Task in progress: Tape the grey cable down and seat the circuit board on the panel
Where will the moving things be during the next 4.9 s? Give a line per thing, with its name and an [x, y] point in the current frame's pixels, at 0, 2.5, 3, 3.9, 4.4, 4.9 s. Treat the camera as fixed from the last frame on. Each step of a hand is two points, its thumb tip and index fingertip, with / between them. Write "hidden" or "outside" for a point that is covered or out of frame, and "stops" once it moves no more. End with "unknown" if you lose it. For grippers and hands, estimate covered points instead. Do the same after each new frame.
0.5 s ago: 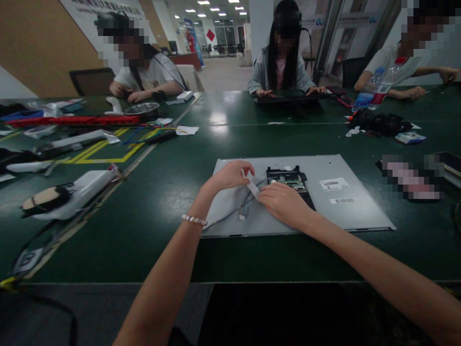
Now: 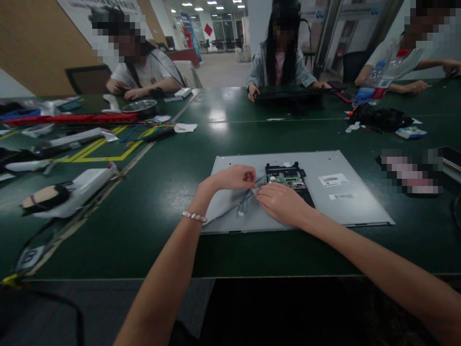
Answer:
grey metal display panel: [294, 191] [294, 191] [294, 191] [294, 191] [277, 191] [240, 189]
long white tape strip: [255, 190] [246, 184] stops
grey cable: [241, 202] [232, 205] stops

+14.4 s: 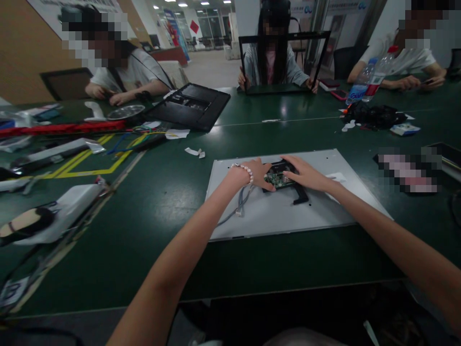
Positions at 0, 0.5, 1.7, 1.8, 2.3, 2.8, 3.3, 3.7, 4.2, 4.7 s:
green circuit board in black bracket: [279, 177] [281, 179] [279, 180] [280, 179] [281, 179] [283, 180] [282, 183] stops
long white tape strip: [192, 152] [192, 152] hidden hidden [218, 125] [242, 150] [269, 177] [262, 173] [253, 167] hidden
short white tape piece: [202, 155] [202, 155] [204, 153] hidden hidden hidden [275, 176] [284, 174] [289, 161] hidden
left hand: [277, 192]/[272, 167] [274, 198]/[277, 165] [202, 155]/[204, 150] [200, 155]/[202, 152] [217, 128]/[218, 127] [259, 174]/[257, 175] [269, 178]/[268, 177] [265, 177]/[264, 177] [257, 179]/[255, 181] [273, 186]/[273, 177]
right hand: [284, 174]/[278, 157] [291, 175]/[284, 158] [286, 189]/[281, 160] [286, 189]/[281, 159] [287, 189]/[282, 158] [288, 186]/[283, 157] [278, 176]/[274, 176] [284, 172]/[280, 171] [290, 160]/[284, 160] [280, 166]/[277, 168]

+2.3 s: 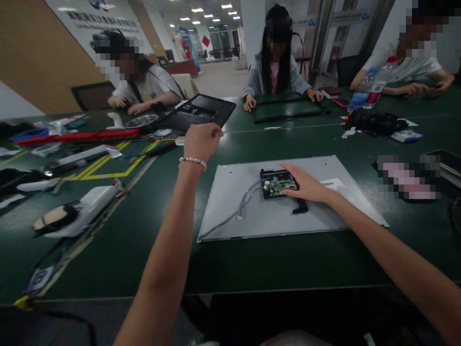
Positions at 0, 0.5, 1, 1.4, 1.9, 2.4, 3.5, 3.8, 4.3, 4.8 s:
long white tape strip: [220, 134] [241, 156] [265, 182] [259, 178] [252, 172] hidden [251, 174] [252, 174] [254, 179] [256, 178]
short white tape piece: hidden hidden [270, 180] [275, 177] [283, 165] hidden hidden hidden hidden hidden
left hand: [219, 136]/[220, 135] [257, 179]/[256, 180] [266, 183]/[265, 181] [262, 182]/[262, 181] [256, 183]/[254, 185] [270, 190]/[271, 181] [254, 183]/[255, 175] [252, 180]/[254, 178] [251, 183]/[252, 182] [248, 182]/[251, 181]
right hand: [283, 193]/[279, 164] [284, 190]/[279, 163] [274, 181]/[271, 181] [279, 177]/[276, 176] [287, 165]/[282, 165] [278, 171]/[276, 173] [275, 171]/[271, 171] [275, 170]/[271, 169] [262, 185]/[255, 179] [263, 181]/[256, 176]

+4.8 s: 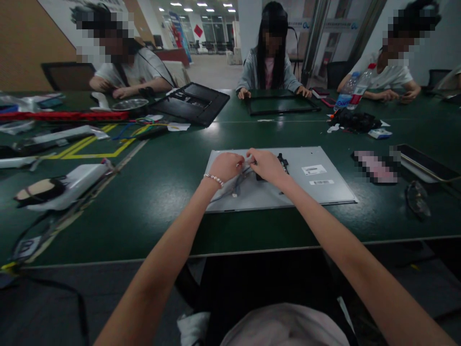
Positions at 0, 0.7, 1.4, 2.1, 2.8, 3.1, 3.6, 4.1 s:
grey metal display panel: [274, 178] [274, 178] [274, 178] [274, 178] [274, 178] [274, 178] [272, 179] [257, 179]
long white tape strip: [246, 161] [239, 170] [243, 174] [240, 154] [241, 161] [241, 167] [152, 162] [152, 162]
grey cable: [237, 184] [237, 184] [233, 188] [230, 176] [230, 181] [233, 184] [150, 176] [150, 176]
left hand: [239, 166]/[242, 166] [238, 164]/[239, 163] [244, 177]/[241, 175] [245, 175]/[239, 172] [242, 175]/[239, 174] [240, 176]/[240, 174] [236, 158]/[235, 159] [236, 152]/[237, 156]
right hand: [253, 163]/[247, 159] [252, 180]/[249, 183] [249, 187]/[247, 187] [243, 193]/[237, 192] [246, 196]/[239, 195] [257, 180]/[247, 177] [312, 171]/[310, 159] [299, 172]/[295, 162]

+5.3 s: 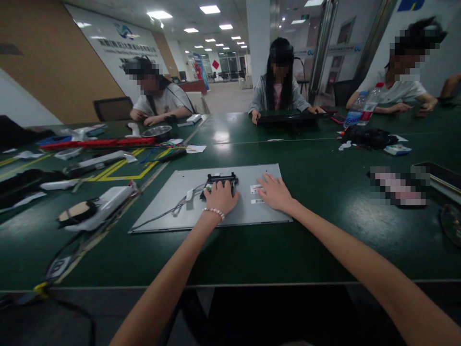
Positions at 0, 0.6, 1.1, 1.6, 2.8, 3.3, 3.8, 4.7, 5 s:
grey metal display panel: [218, 197] [221, 196] [221, 196] [221, 196] [221, 196] [221, 196] [225, 196] [242, 200] [242, 200]
green circuit board in black bracket: [220, 185] [208, 179] [213, 180] [212, 179] [209, 182] stops
long white tape strip: [189, 198] [189, 198] [189, 198] [189, 198] [188, 181] [209, 161] [206, 166] stops
left hand: [237, 192]/[230, 183] [222, 180]/[219, 177] [213, 168]/[213, 170] [214, 170]/[216, 172] [183, 175]/[181, 175] [203, 160]/[202, 160] [184, 177]/[176, 172] [195, 179]/[182, 186] [198, 180]/[181, 186]

